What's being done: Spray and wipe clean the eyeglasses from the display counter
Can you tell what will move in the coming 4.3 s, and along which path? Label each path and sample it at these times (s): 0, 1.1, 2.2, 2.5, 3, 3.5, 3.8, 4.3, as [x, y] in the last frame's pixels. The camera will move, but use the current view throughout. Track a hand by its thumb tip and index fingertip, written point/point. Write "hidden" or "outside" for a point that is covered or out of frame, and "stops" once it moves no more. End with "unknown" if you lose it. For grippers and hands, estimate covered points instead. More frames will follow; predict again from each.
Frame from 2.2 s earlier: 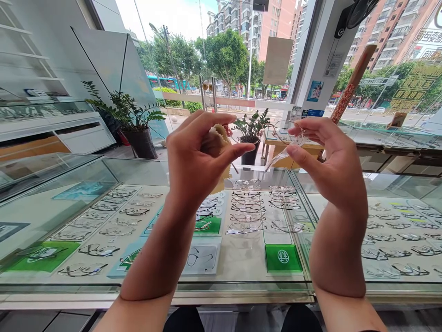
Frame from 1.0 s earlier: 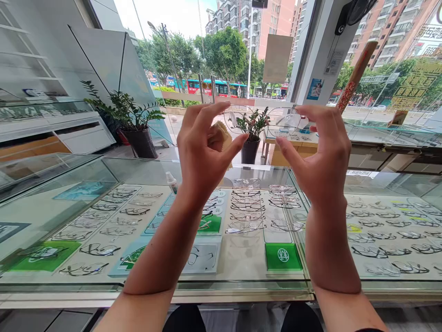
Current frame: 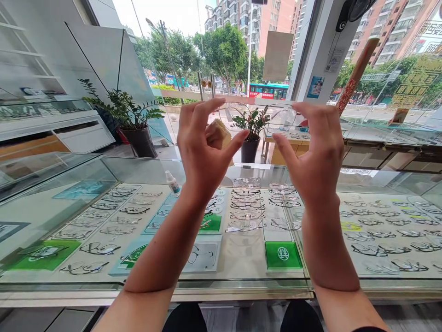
thin pale-framed eyeglasses: [258, 113] [252, 113] [256, 115] [259, 115] [259, 117] [259, 133] [257, 137] [263, 132]
beige cleaning cloth: [218, 136] [211, 136] [215, 137] [217, 137] [219, 137] [233, 144] [233, 147] [231, 151]
left hand: [246, 133]/[228, 97] [242, 130]/[222, 101] [247, 134]/[222, 99] [247, 133]/[226, 100] [249, 131]/[231, 101] [255, 147]/[252, 117] [258, 151]/[253, 122] [255, 147]/[245, 113]
right hand: [281, 134]/[285, 108] [284, 127]/[287, 111] [299, 120]/[294, 120] [303, 120]/[300, 119] [300, 121]/[300, 114] [277, 136]/[274, 133] [270, 143]/[268, 147] [276, 139]/[273, 141]

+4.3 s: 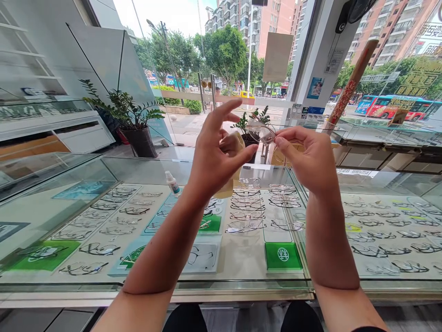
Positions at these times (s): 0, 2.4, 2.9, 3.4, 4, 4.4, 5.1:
dark-armed eyeglasses: hidden hidden [289, 190] [291, 142] [263, 136] [265, 136] [265, 133]
beige cleaning cloth: [231, 152] hidden hidden [265, 173] [238, 178] [239, 175] [238, 174]
left hand: [255, 147]/[245, 114] [278, 198]/[278, 203] [284, 195]/[284, 199] [280, 154]/[278, 159] [257, 148]/[250, 154] [260, 147]/[252, 154] [264, 148]/[257, 153]

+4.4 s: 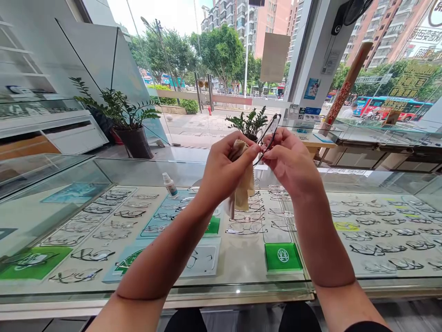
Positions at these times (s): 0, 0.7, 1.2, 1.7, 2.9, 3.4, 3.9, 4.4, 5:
dark-armed eyeglasses: [267, 137] [267, 134] [264, 132] [259, 129] [259, 129] [257, 127] [260, 131] [264, 134] [263, 138]
beige cleaning cloth: [240, 177] [240, 176] [240, 175] [238, 169] [235, 164] [235, 163] [237, 170] [239, 174] [230, 178]
left hand: [262, 148]/[254, 155] [266, 149]/[259, 154] [267, 145]/[255, 151] [264, 141]/[252, 146] [258, 143]/[249, 148] [262, 142]/[251, 145] [269, 146]/[253, 148] [273, 151]/[257, 152] [263, 152]/[254, 154]
right hand: [265, 155]/[279, 141] [264, 156]/[282, 143] [265, 152]/[284, 144] [266, 149]/[286, 144] [271, 144]/[287, 134] [263, 148]/[279, 140] [262, 146]/[275, 135] [260, 149]/[277, 141] [259, 154]/[277, 146]

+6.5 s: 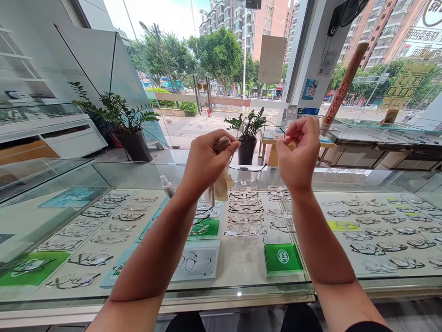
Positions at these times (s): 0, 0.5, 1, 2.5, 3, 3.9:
dark-armed eyeglasses: [251, 131] [256, 130] [252, 137] [257, 188] [250, 187] [245, 183]
beige cleaning cloth: [222, 181] [227, 181] [226, 192] [225, 233] stops
small spray bottle: [167, 187] [167, 187] [167, 187] [167, 184] [207, 173] [233, 187]
left hand: [240, 146]/[236, 150] [251, 147]/[243, 153] [250, 143]/[242, 149] [184, 190]/[168, 181] [209, 163]/[210, 171] [239, 175]/[233, 195]
right hand: [279, 141]/[279, 132] [259, 155]/[262, 153] [236, 163]/[236, 153] [267, 173]/[260, 176] [261, 178]/[255, 183] [245, 191]/[241, 200]

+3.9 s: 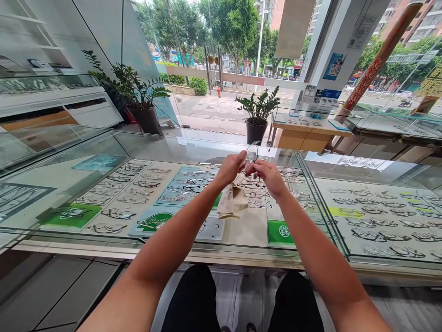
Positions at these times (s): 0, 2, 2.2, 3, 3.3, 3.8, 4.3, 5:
dark-armed eyeglasses: [253, 157] [265, 157] [265, 157] [265, 160] stops
beige cleaning cloth: [233, 201] [233, 201] [233, 201] [233, 196] [233, 196] [230, 181] [237, 168] [240, 172]
small spray bottle: [241, 161] hidden hidden [177, 157] stops
right hand: [253, 165]/[248, 173] [268, 155]/[262, 159] [269, 154]/[263, 158] [269, 154]/[263, 158] [269, 154]/[262, 158] [268, 154]/[262, 159] [262, 156]/[255, 162] [266, 155]/[259, 154]

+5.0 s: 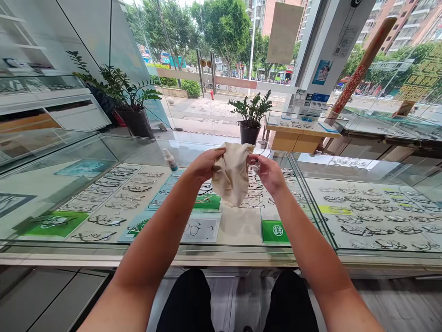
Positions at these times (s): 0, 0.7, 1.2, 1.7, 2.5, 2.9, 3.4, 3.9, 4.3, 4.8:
dark-armed eyeglasses: [256, 164] [259, 158] [272, 150] [278, 150] [275, 154] [263, 156] [263, 163] [276, 154] [279, 156] [278, 152]
beige cleaning cloth: [232, 173] [244, 177] [255, 174] [249, 167] [239, 165] [229, 160] [230, 162] [242, 163] [243, 162] [245, 165]
left hand: [228, 150]/[232, 151] [245, 166]/[243, 158] [253, 181]/[251, 180] [243, 160]/[243, 163] [233, 147]/[231, 151] [226, 141]/[225, 146] [231, 144]/[230, 149] [235, 149]/[230, 153] [236, 150]/[229, 152] [237, 155]/[236, 156]
right hand: [258, 157]/[251, 156] [263, 154]/[255, 154] [275, 147]/[268, 146] [281, 147]/[278, 143] [278, 148]/[275, 146] [267, 152]/[264, 153] [265, 152]/[262, 156] [280, 147]/[278, 147] stops

